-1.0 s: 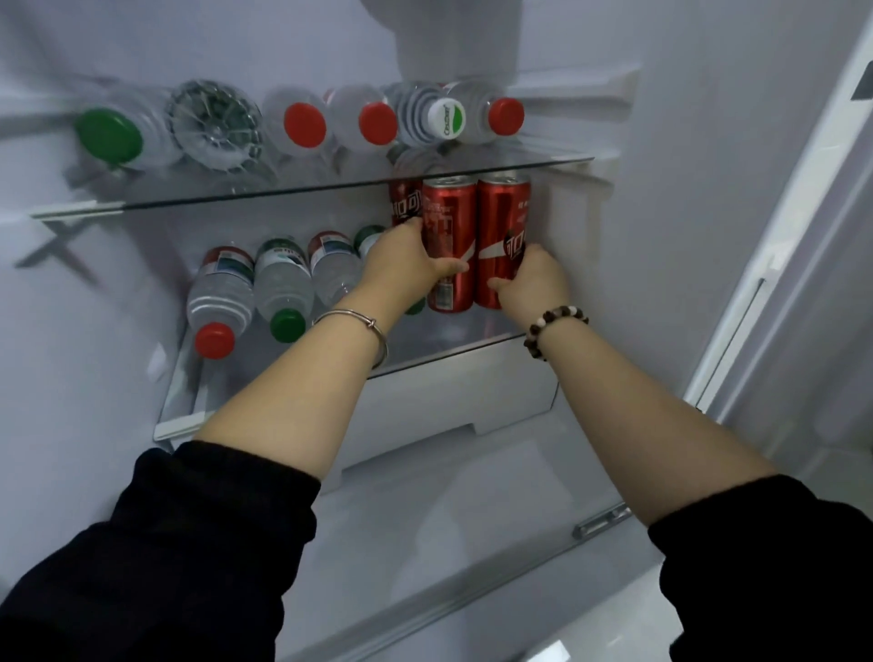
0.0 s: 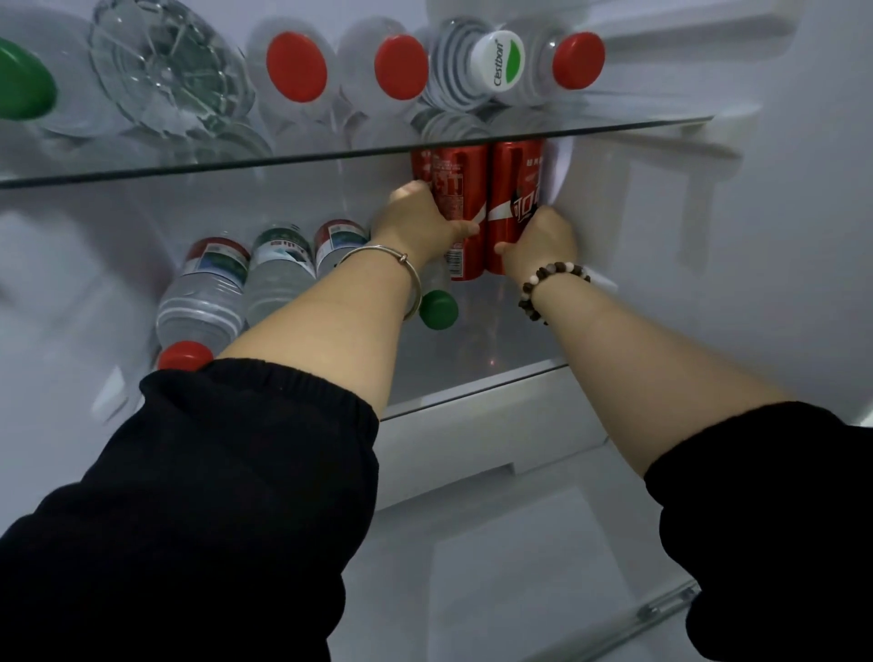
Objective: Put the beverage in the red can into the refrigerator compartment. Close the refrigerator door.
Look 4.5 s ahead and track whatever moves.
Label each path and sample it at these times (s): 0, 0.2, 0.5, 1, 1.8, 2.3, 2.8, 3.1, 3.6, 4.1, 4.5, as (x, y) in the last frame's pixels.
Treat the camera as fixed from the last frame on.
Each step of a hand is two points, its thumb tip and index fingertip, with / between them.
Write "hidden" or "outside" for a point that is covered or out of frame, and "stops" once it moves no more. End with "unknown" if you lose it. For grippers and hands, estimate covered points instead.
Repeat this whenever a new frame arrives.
left hand: (481, 225)/(444, 204) (475, 221)/(437, 199) (475, 218)/(433, 200) (477, 219)/(437, 203) (487, 242)/(450, 206) (651, 556)/(582, 416) unknown
right hand: (501, 239)/(526, 219) (500, 235)/(526, 215) (499, 234)/(526, 212) (494, 231)/(515, 228) (566, 255)/(592, 223) outside unknown

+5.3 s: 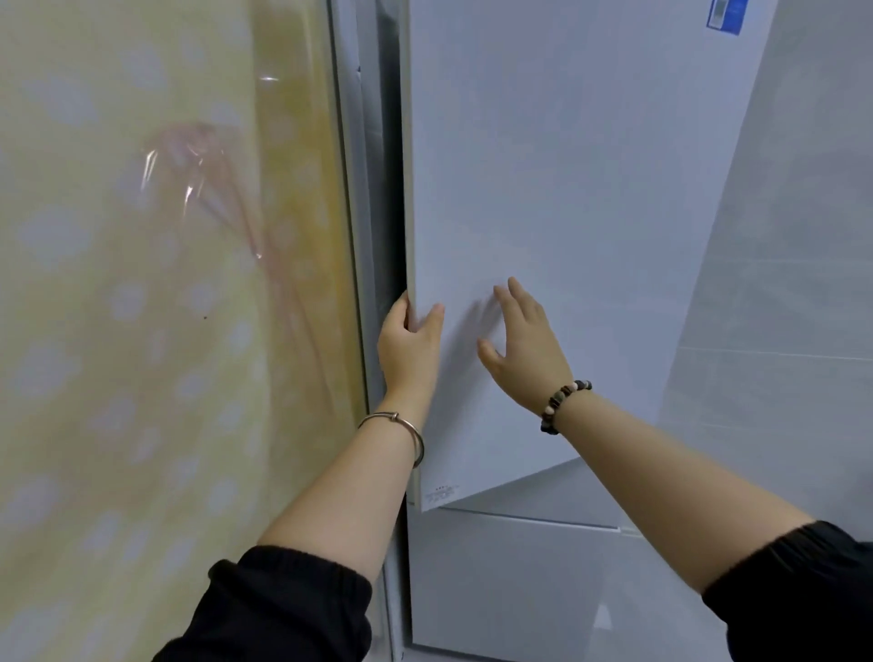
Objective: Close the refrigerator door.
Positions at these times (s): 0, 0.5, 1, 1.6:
white refrigerator door: (559, 232) (553, 211) (549, 228) (548, 226)
left hand: (438, 305)/(431, 292) (402, 274)/(395, 279) (405, 264)/(402, 273) (411, 259)/(392, 254)
right hand: (481, 333)/(499, 280) (484, 319)/(477, 256) (493, 325)/(480, 259) (479, 310)/(472, 255)

